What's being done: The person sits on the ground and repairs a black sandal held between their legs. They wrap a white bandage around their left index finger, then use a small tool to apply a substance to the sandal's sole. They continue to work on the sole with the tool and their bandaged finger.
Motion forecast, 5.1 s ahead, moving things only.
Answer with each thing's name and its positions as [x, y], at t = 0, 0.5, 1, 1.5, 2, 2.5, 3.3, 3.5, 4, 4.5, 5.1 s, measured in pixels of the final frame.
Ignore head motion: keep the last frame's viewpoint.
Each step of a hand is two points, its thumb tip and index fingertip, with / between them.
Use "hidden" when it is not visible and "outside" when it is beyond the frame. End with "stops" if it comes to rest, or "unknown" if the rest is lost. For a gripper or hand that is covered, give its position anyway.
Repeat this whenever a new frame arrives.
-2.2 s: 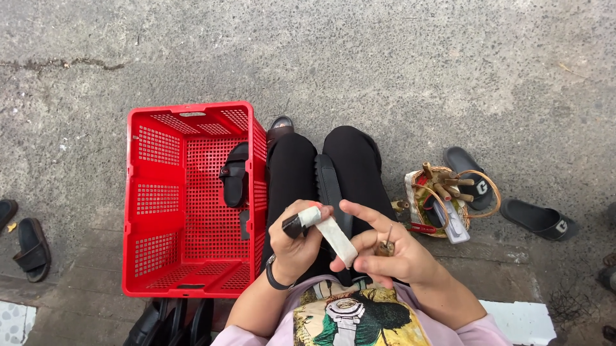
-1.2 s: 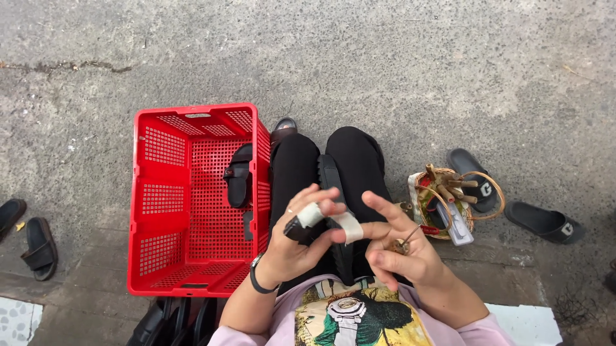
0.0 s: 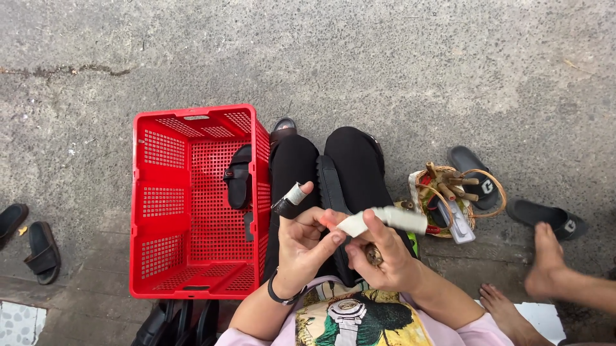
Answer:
white bandage strip: [377, 220] [371, 203] [360, 205] [339, 235] [358, 226] [353, 222] [357, 227] [353, 231] [354, 203] [352, 231] [354, 228]
wooden-handled stitching awl: [373, 254] [389, 243] [391, 252] [383, 257] [402, 247] [388, 242] [393, 251] [385, 252] [378, 253] [392, 252] [392, 249]
left hand: [339, 233]/[309, 186] [348, 229]/[326, 196] [350, 225]/[349, 216] [317, 225]/[327, 221] [342, 230]/[332, 215] [347, 241]/[322, 197] [347, 240]/[326, 199] [344, 241]/[326, 200] [317, 246]/[309, 202] [345, 229]/[351, 216] [349, 246]/[323, 203]
right hand: [349, 249]/[367, 212] [362, 236]/[379, 188] [361, 250]/[369, 196] [352, 255]/[356, 203] [372, 248]/[380, 188] [361, 240]/[372, 189] [362, 261]/[387, 201] [352, 260]/[372, 213] [352, 247]/[376, 209] [363, 249]/[380, 190] [367, 248]/[384, 190]

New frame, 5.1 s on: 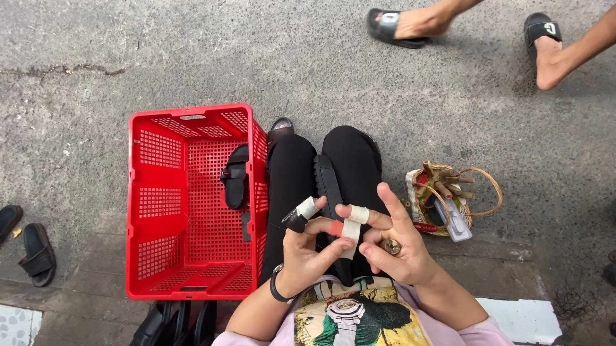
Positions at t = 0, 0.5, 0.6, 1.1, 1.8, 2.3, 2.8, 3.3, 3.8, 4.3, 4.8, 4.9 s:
white bandage strip: [352, 226] [350, 218] [349, 221] [337, 233] [349, 238] [355, 219] [346, 219] hidden hidden hidden hidden hidden
wooden-handled stitching awl: [391, 247] [383, 249] [383, 251] [382, 255] [387, 255] [393, 246] [384, 241] [370, 248] [365, 248] stops
black sandal with ridged sole: [330, 200] [330, 200] [330, 200] [330, 200] [330, 200] [330, 200] [330, 200] [330, 200] [294, 196] [303, 195] [314, 199] [316, 199]
left hand: [348, 244]/[321, 201] [341, 242]/[324, 204] [348, 242]/[334, 211] [332, 229]/[316, 190] [352, 234]/[343, 189] [344, 231]/[323, 194] [353, 235]/[324, 194] [348, 235]/[343, 222] [349, 269]/[322, 215] [347, 268]/[319, 217] [346, 268]/[322, 219] [347, 267]/[324, 218]
right hand: [366, 246]/[382, 187] [359, 245]/[372, 196] [360, 246]/[371, 197] [356, 252]/[357, 209] [359, 256]/[364, 209] [367, 250]/[372, 188] [359, 247]/[362, 183] [348, 246]/[337, 219] [374, 267]/[357, 251] [371, 253]/[349, 243] [374, 247]/[346, 244] [365, 250]/[344, 243]

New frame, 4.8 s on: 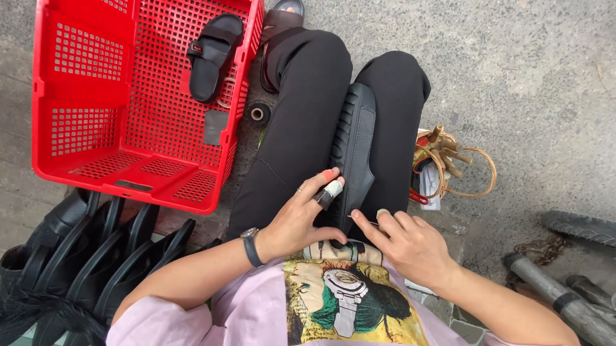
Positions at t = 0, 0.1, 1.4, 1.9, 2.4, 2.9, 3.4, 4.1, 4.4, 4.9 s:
wooden-handled stitching awl: [371, 223] [374, 224] [419, 236] [397, 243] [374, 250] [382, 234] [373, 221] [349, 211] [355, 217] [363, 221]
thin black thread: [274, 173] [274, 175] [275, 198] [368, 231] [323, 231] [335, 179] hidden hidden hidden [288, 193]
left hand: [348, 240]/[342, 179] [350, 239]/[344, 178] [356, 234]/[344, 231] [330, 251]/[318, 258] [325, 238]/[313, 230] [345, 116]/[370, 134] [339, 232]/[342, 172] [342, 222]/[344, 171] [332, 226]/[338, 223] [361, 230]/[352, 205]
right hand: [386, 226]/[356, 213] [373, 225]/[352, 211] [409, 246]/[385, 229] [498, 218]/[478, 224] [363, 255]/[363, 228] [361, 231]/[353, 219] [388, 226]/[358, 213] [362, 223]/[355, 209] [359, 228]/[361, 211] [419, 228]/[391, 208]

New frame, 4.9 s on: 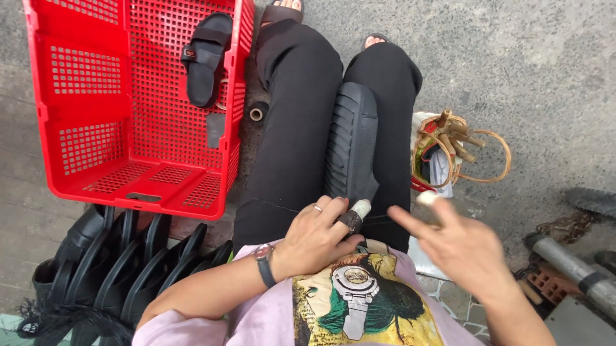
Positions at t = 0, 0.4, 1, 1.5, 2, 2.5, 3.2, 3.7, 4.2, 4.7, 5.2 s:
wooden-handled stitching awl: [363, 228] [370, 232] [384, 246] [372, 230] [382, 224] [358, 221] [376, 233] [386, 234] [396, 235] [376, 214] [380, 215]
thin black thread: [284, 208] [290, 213] hidden hidden hidden hidden [290, 206] [381, 202] [344, 193] [307, 184] [268, 174]
left hand: [360, 240]/[349, 215] [354, 253]/[333, 259] [337, 228]/[343, 234] [315, 122]/[318, 146] [348, 234]/[343, 172] [335, 242]/[338, 230] [359, 231]/[342, 240] [333, 231]/[319, 220] [348, 140]/[359, 163] [322, 191]/[316, 151] [347, 226]/[344, 169]
right hand: [422, 232]/[391, 214] [387, 240]/[376, 232] [380, 247]/[375, 226] [376, 238]/[364, 216] [393, 228]/[361, 214] [366, 234]/[363, 214] [397, 239]/[379, 226] [440, 209]/[438, 186] [377, 233]/[366, 224] [391, 220]/[362, 206] [398, 218]/[361, 205]

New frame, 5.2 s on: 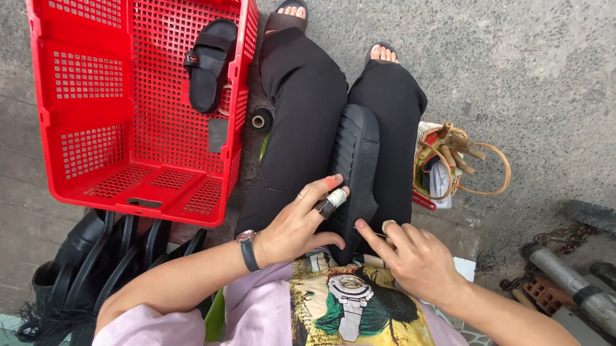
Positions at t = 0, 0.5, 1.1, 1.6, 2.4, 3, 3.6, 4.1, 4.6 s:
wooden-handled stitching awl: [379, 235] [380, 238] [350, 224] [355, 236] [373, 246] [386, 232] [375, 241] [376, 232] [352, 224]
thin black thread: [269, 188] [269, 188] [269, 188] [257, 229] [286, 219] hidden hidden hidden hidden
left hand: [346, 245]/[345, 190] [346, 246]/[344, 192] [348, 246]/[343, 191] [327, 253]/[337, 248] [352, 254]/[335, 261] [335, 247]/[325, 249] [314, 135]/[316, 165] [342, 245]/[342, 184] [337, 249]/[327, 247]
right hand: [397, 238]/[360, 224] [399, 244]/[361, 226] [366, 238]/[356, 223] [360, 246]/[358, 226] [389, 253]/[379, 243] [385, 246]/[389, 210] [374, 247]/[363, 226] [391, 237]/[359, 223] [360, 240]/[360, 223]

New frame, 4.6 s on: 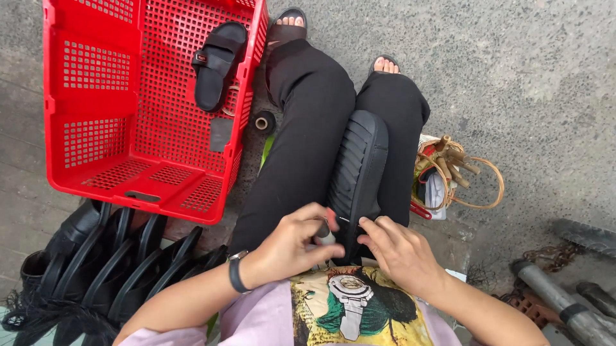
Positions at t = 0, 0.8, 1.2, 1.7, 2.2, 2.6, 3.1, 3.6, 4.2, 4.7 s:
wooden-handled stitching awl: [354, 223] [369, 234] [476, 194] [396, 250] [381, 227] [355, 215] [356, 219] [381, 252] [393, 248] [404, 244]
thin black thread: hidden [294, 210] hidden hidden hidden hidden hidden [299, 209] [384, 209] hidden
left hand: [340, 245]/[331, 243] [355, 245]/[337, 252] [344, 245]/[324, 224] [355, 153]/[374, 163] [335, 209]/[338, 166] [357, 237]/[358, 174] [341, 225]/[339, 213] [363, 233]/[344, 239] [345, 236]/[325, 220] [356, 149]/[368, 162]
right hand: [361, 240]/[363, 222] [387, 249]/[378, 236] [479, 216]/[478, 195] [378, 243]/[369, 234] [391, 234]/[369, 217] [369, 227]/[365, 215] [363, 235]/[366, 217] [406, 253]/[387, 239] [422, 231]/[422, 193] [381, 240]/[373, 232]

